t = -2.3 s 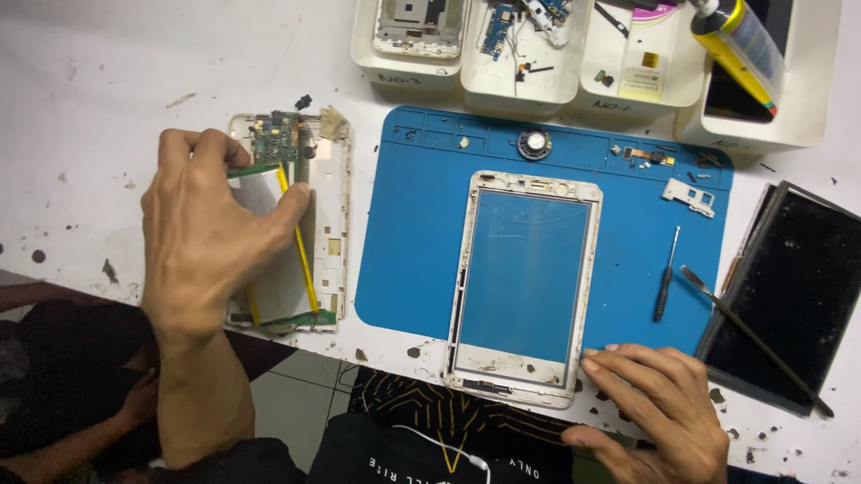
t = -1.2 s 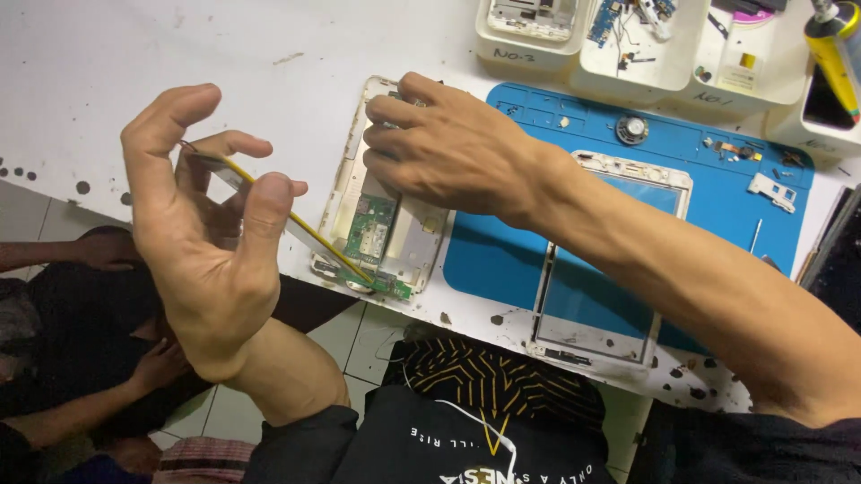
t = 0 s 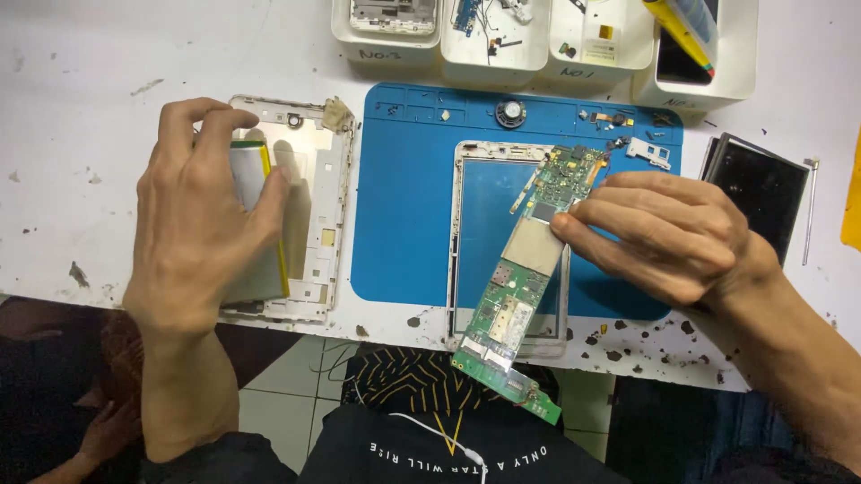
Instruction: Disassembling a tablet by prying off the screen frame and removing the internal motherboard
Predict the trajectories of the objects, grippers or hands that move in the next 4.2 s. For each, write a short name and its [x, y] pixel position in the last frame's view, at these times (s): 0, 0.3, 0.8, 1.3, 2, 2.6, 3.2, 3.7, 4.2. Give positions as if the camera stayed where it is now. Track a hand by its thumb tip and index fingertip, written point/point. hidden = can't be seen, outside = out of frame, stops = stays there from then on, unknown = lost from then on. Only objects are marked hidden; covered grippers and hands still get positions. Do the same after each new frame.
long green motherboard: [530, 262] [529, 255] [518, 260] [501, 251] [494, 237] [490, 232] [500, 231] [492, 234] [490, 231]
left hand: [280, 159]/[249, 120] [292, 177]/[267, 134] [321, 197]/[325, 132] [423, 184]/[428, 186] [428, 178]/[437, 176] stops
right hand: [561, 219]/[556, 223] [559, 219]/[553, 215] [538, 228]/[529, 225] [527, 225]/[515, 219] [515, 205]/[504, 204] [510, 207]/[500, 201] [521, 203]/[512, 196] [514, 208]/[501, 202] [516, 205]/[500, 200]

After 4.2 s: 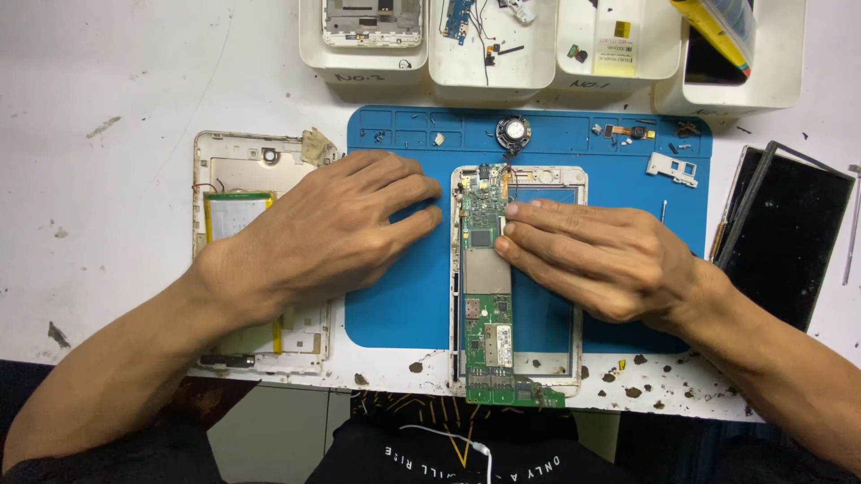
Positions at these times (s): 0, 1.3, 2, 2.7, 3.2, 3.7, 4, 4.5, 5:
left hand: [420, 220]/[432, 209] [425, 236]/[449, 219] [509, 334]/[513, 313] [491, 358]/[499, 313] [492, 359]/[495, 315] [488, 332]/[511, 313] [478, 324]/[507, 306] [483, 321]/[508, 305] [482, 318]/[510, 303]
right hand: [516, 248]/[497, 245] [549, 192]/[555, 166] [515, 190]/[508, 172] [513, 189]/[510, 180] [531, 170]/[535, 197] [568, 183]/[552, 158] [556, 191]/[542, 164] [547, 185]/[544, 149] [545, 185]/[552, 140]

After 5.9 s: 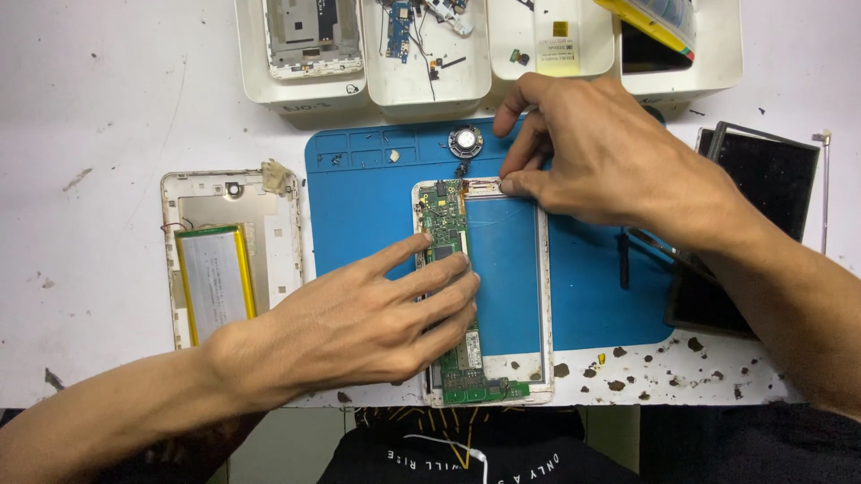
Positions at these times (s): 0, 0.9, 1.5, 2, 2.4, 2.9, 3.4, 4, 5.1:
long green motherboard: [452, 286] [452, 290] [451, 292] [456, 294] [455, 307] [460, 327] [441, 330] [441, 328] [451, 322]
left hand: [446, 329]/[470, 306] [446, 262]/[443, 173] [476, 256]/[438, 182] [479, 252]/[440, 183] [469, 250]/[440, 197] [455, 261]/[430, 210] [449, 268]/[420, 215] [449, 264]/[423, 213] [443, 264]/[421, 205]
right hand: [503, 192]/[500, 135] [481, 200]/[463, 149] [492, 187]/[470, 149] [495, 181]/[480, 141] [484, 202]/[464, 154] [469, 208]/[436, 195] [463, 225]/[440, 201] [471, 252]/[442, 205] [466, 222]/[445, 214]

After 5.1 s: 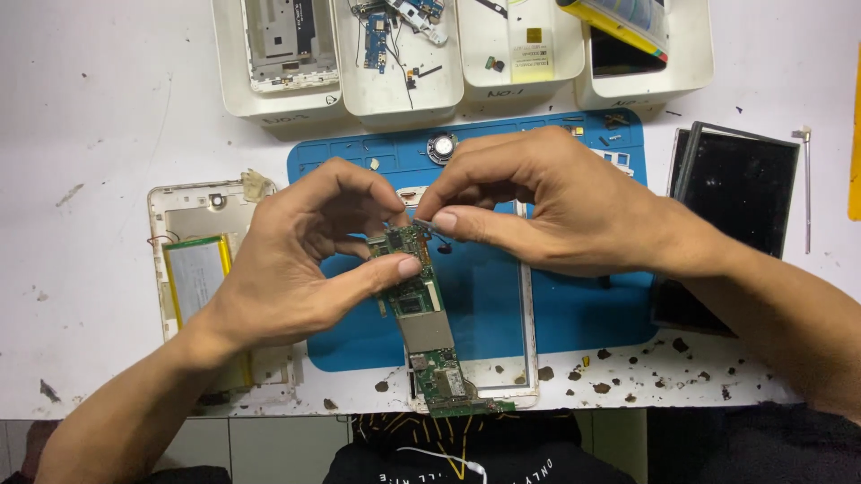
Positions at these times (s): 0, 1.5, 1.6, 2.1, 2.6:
left hand: [418, 270]/[394, 213] [411, 249]/[405, 196] [410, 248]/[403, 198] [413, 252]/[404, 201] [422, 265]/[398, 217]
right hand: [436, 228]/[417, 221] [494, 161]/[472, 126] [493, 162]/[471, 126] [419, 236]/[401, 180] [414, 228]/[418, 216]

